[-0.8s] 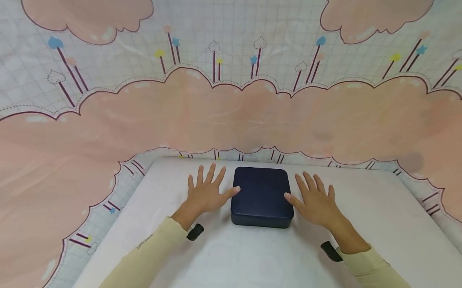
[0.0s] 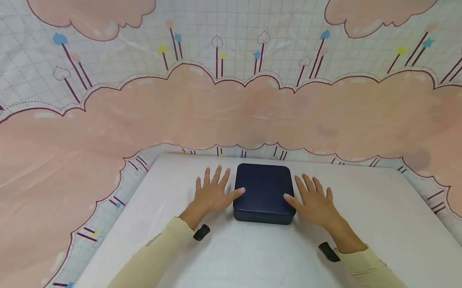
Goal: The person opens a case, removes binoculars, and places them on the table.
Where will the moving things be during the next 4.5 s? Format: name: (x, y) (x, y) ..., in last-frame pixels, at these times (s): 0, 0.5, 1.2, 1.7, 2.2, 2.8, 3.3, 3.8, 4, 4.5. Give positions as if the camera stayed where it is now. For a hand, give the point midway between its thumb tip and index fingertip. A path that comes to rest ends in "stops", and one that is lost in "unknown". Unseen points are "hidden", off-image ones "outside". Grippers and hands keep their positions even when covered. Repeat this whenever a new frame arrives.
right hand: (285, 186) (285, 187) (286, 192) (285, 192) (287, 196) (287, 195) (287, 196) (287, 196) (287, 194) (287, 189)

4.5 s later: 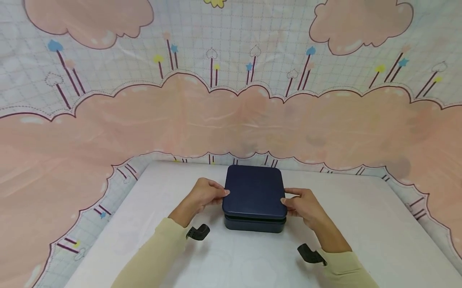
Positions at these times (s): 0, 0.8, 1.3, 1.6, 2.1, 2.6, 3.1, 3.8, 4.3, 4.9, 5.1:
navy square case lid: (254, 191) (247, 191) (241, 189) (235, 188) (225, 188) (214, 188) (204, 190) (197, 194) (191, 196) (187, 200) (185, 201)
left hand: (223, 192) (214, 192) (207, 190) (200, 189) (191, 189) (181, 190) (171, 193) (163, 197) (157, 200) (154, 204) (152, 205)
right hand: (278, 195) (271, 195) (266, 193) (259, 192) (250, 192) (240, 191) (230, 193) (222, 196) (216, 199) (212, 202) (210, 204)

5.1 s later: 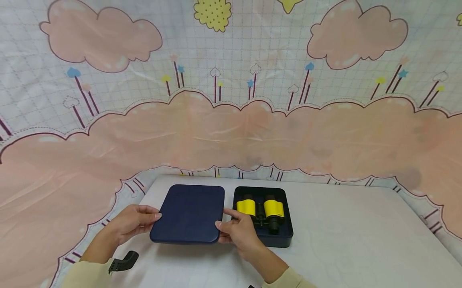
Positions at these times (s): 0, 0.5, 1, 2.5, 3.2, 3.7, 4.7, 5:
navy square case lid: (190, 213) (184, 218) (181, 222) (177, 222) (177, 224) (176, 226) stops
left hand: (158, 216) (151, 222) (148, 225) (146, 225) (146, 226) (145, 227) (143, 226) (149, 223)
right hand: (214, 216) (208, 222) (204, 229) (199, 231) (199, 232) (197, 234) (197, 235) (197, 231)

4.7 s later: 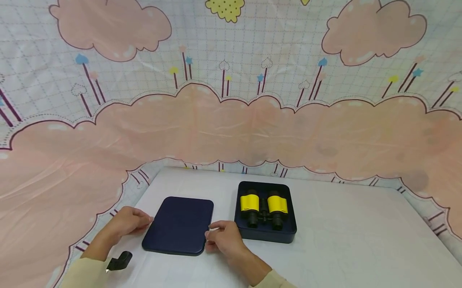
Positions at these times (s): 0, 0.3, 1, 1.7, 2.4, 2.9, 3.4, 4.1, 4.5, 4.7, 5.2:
left hand: (147, 220) (153, 217) (183, 211) (213, 206) (231, 208) stops
right hand: (201, 231) (202, 227) (223, 215) (246, 208) (259, 205) (257, 207) stops

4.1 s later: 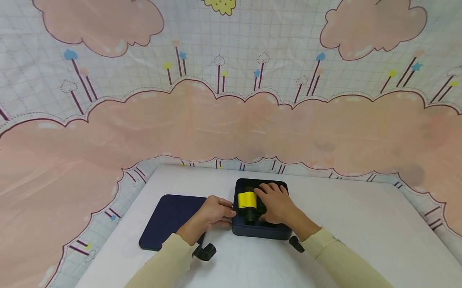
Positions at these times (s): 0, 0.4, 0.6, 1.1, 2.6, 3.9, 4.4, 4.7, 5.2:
yellow and black binoculars: (261, 202) (261, 202) (261, 202) (261, 202) (263, 201) (272, 187) (280, 185) (287, 184) (297, 186)
right hand: (251, 204) (252, 204) (253, 205) (253, 206) (254, 205) (262, 192) (272, 190) (278, 189) (289, 190)

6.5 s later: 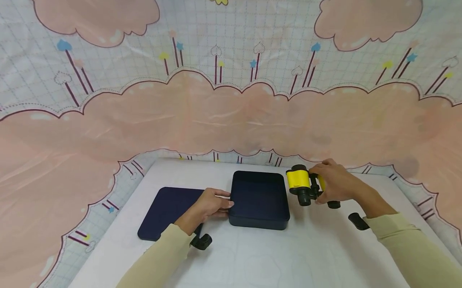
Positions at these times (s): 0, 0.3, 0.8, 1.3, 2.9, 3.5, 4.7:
yellow and black binoculars: (314, 183) (320, 185) (326, 186) (330, 188) (332, 193) (330, 196) (326, 198)
right hand: (305, 188) (310, 189) (316, 191) (321, 193) (324, 199) (322, 201) (318, 203)

